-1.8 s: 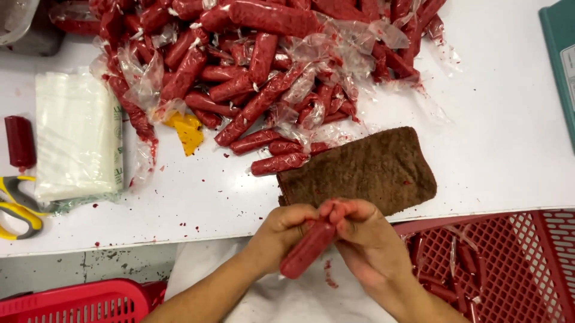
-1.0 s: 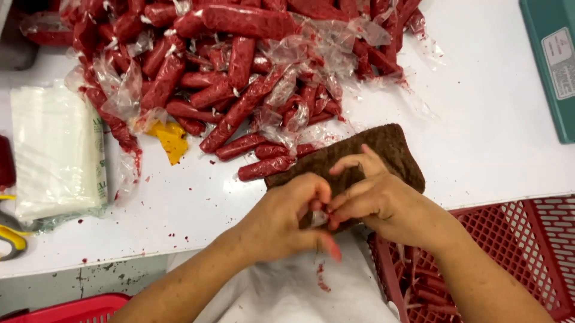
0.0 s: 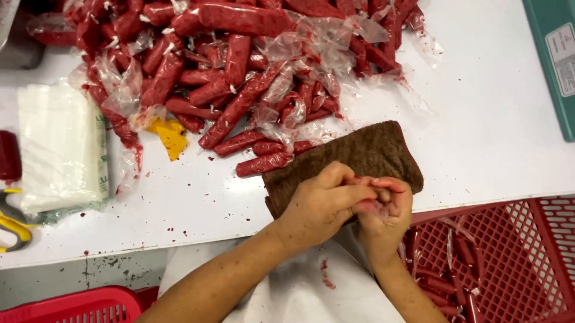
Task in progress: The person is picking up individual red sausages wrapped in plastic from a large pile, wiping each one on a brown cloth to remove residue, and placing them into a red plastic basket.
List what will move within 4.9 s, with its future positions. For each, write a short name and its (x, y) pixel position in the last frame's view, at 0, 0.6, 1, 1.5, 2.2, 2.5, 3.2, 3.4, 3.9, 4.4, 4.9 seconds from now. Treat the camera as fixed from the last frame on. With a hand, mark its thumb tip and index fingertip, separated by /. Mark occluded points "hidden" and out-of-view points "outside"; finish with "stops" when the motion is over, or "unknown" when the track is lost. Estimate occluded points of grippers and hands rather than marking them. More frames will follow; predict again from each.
red sausage in plastic wrap: (370, 205) (415, 264) (439, 295) hidden hidden hidden hidden hidden hidden hidden hidden
red sausage in plastic wrap: (263, 164) (263, 164) hidden hidden (307, 193) (314, 198) (296, 217) (316, 174) (335, 223) (335, 214) (347, 215)
left hand: (372, 205)/(376, 193) (356, 248)/(368, 250) (319, 160)/(333, 141) (338, 146)/(349, 136) (284, 208)/(317, 253) (304, 260)/(319, 262) (317, 214)/(318, 232) (329, 208)/(324, 227) (337, 255)/(327, 212) (327, 225)/(329, 221) (336, 214)/(349, 215)
right hand: (360, 201)/(382, 186) (347, 237)/(337, 233) (420, 295)/(408, 284) (337, 155)/(320, 142) (296, 231)/(301, 228) (316, 245)/(314, 243) (324, 205)/(323, 198) (328, 193)/(325, 190) (334, 221)/(322, 227) (338, 211)/(327, 203) (342, 217)/(346, 197)

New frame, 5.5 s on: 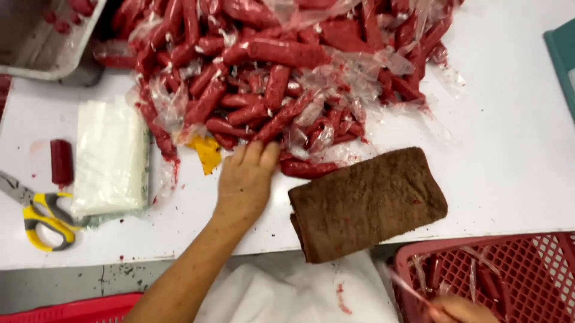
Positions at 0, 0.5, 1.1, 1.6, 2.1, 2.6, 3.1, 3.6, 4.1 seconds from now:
red sausage in plastic wrap: (268, 154) (324, 210) (350, 193) (354, 208) (319, 210) (319, 251) (307, 210) (345, 226) (372, 219)
left hand: (279, 162)/(281, 149) (315, 211)/(317, 205) (364, 145)/(370, 169) (393, 170)/(383, 187) (285, 226)/(309, 254) (293, 298)/(304, 301) (331, 230)/(337, 242) (361, 242)/(353, 237) (371, 261)/(368, 233)
right hand: (429, 303)/(422, 301) (368, 194)/(339, 173) (349, 194)/(340, 196) (351, 195)/(352, 211) (314, 239)/(304, 232) (330, 285)/(320, 295) (339, 213)/(341, 205) (363, 239)/(354, 244) (371, 217)/(374, 211)

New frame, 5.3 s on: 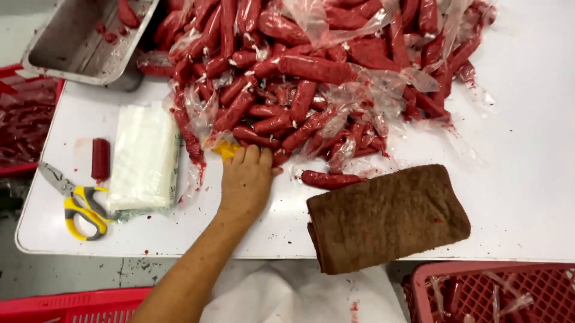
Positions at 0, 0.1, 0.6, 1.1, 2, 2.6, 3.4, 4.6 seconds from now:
red sausage in plastic wrap: (277, 159) (275, 173) (338, 233) (312, 265) (304, 218) (309, 232) (306, 216) (359, 217)
left hand: (280, 168)/(267, 151) (278, 182)/(267, 177) (350, 233)/(351, 187) (331, 147)/(326, 174) (323, 130)/(326, 166) (309, 279)/(307, 296) (343, 229)/(344, 245) (364, 235)/(370, 195)
right hand: outside/(458, 319) outside/(420, 300) (340, 211)/(331, 217) (329, 225)/(334, 235) (327, 211)/(320, 218) (312, 273)/(301, 265) (347, 215)/(344, 214) (381, 216)/(382, 218)

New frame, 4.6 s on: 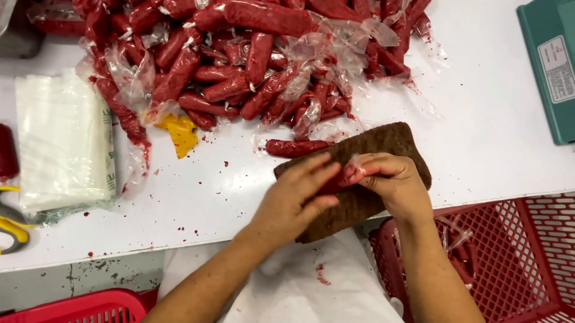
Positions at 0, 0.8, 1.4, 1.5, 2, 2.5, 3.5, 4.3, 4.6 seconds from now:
red sausage in plastic wrap: (333, 182) (328, 199) (324, 221) (309, 224) hidden hidden hidden hidden hidden
red sausage in plastic wrap: (263, 96) (263, 96) (263, 96) (263, 96) (270, 103) (300, 173) (320, 184) (296, 274) (288, 188)
left hand: (337, 200)/(340, 159) (333, 207)/(321, 176) (324, 213)/(331, 219) (306, 207)/(314, 205) (272, 119)/(261, 85) (289, 188)/(285, 154) (247, 241)/(276, 189) (298, 245)/(309, 242) (324, 199)/(325, 217)
right hand: (351, 179)/(352, 181) (327, 182)/(325, 170) (330, 218)/(306, 186) (314, 212)/(306, 213) (399, 263)/(391, 233) (314, 133)/(306, 129) (311, 200)/(294, 201) (324, 244)/(321, 242) (325, 184)/(320, 182)

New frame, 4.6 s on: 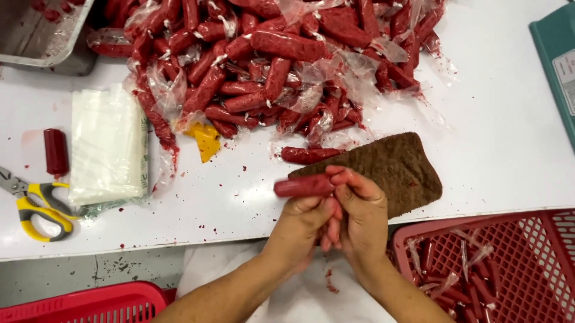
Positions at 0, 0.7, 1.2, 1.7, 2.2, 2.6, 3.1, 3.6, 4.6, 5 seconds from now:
red sausage in plastic wrap: (304, 187) (349, 215) (356, 213) (355, 203) (374, 194) (408, 250) (438, 299) hidden hidden hidden
red sausage in plastic wrap: (311, 155) (311, 155) (311, 155) (311, 155) (311, 155) (311, 155) (311, 155) (299, 157) (331, 174) hidden
folded brown cloth: (366, 182) (366, 182) (366, 182) (366, 182) (366, 182) (366, 182) (366, 182) (364, 186) (333, 172) (333, 172)
left hand: (337, 200)/(338, 217) (354, 235)/(339, 209) (363, 221)/(342, 206) (352, 201)/(332, 199) (357, 197)/(360, 180) (355, 243)/(356, 258) (330, 188)/(347, 183) (284, 171)/(278, 163) (325, 135)/(329, 162) (342, 148)/(345, 168)
right hand: (339, 185)/(334, 184) (347, 212)/(330, 219) (357, 221)/(344, 205) (348, 212)/(339, 192) (352, 194)/(369, 181) (357, 264)/(328, 224) (422, 270)/(410, 265) (336, 231)/(326, 206) (315, 178)/(303, 181) (330, 185)/(325, 201)

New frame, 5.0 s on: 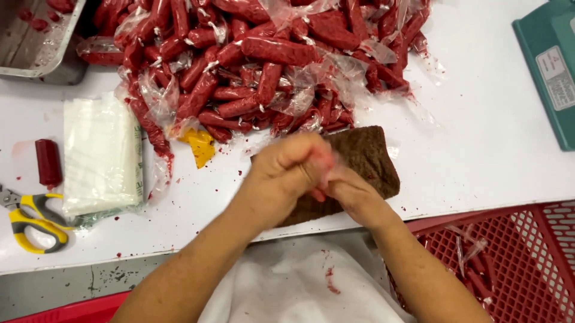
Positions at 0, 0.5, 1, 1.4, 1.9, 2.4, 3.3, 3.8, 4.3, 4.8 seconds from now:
red sausage in plastic wrap: (320, 190) (309, 193) (310, 190) (309, 209) (298, 202) (283, 306) (312, 192) (325, 197) (337, 191) (334, 194)
left hand: (331, 150)/(334, 169) (294, 233)/(312, 253) (308, 251)/(303, 225) (304, 215)/(310, 224) (281, 242)/(292, 260) (283, 282)/(295, 284) (314, 191)/(307, 211) (330, 221)/(313, 204) (335, 203)/(327, 190) (330, 227)/(326, 206)
right hand: (322, 187)/(318, 203) (304, 237)/(297, 230) (309, 217)/(301, 216) (315, 206)/(319, 221) (329, 279)/(288, 245) (317, 295)/(323, 306) (334, 197)/(317, 201) (332, 213)/(312, 205) (339, 210)/(325, 198) (334, 188)/(335, 182)

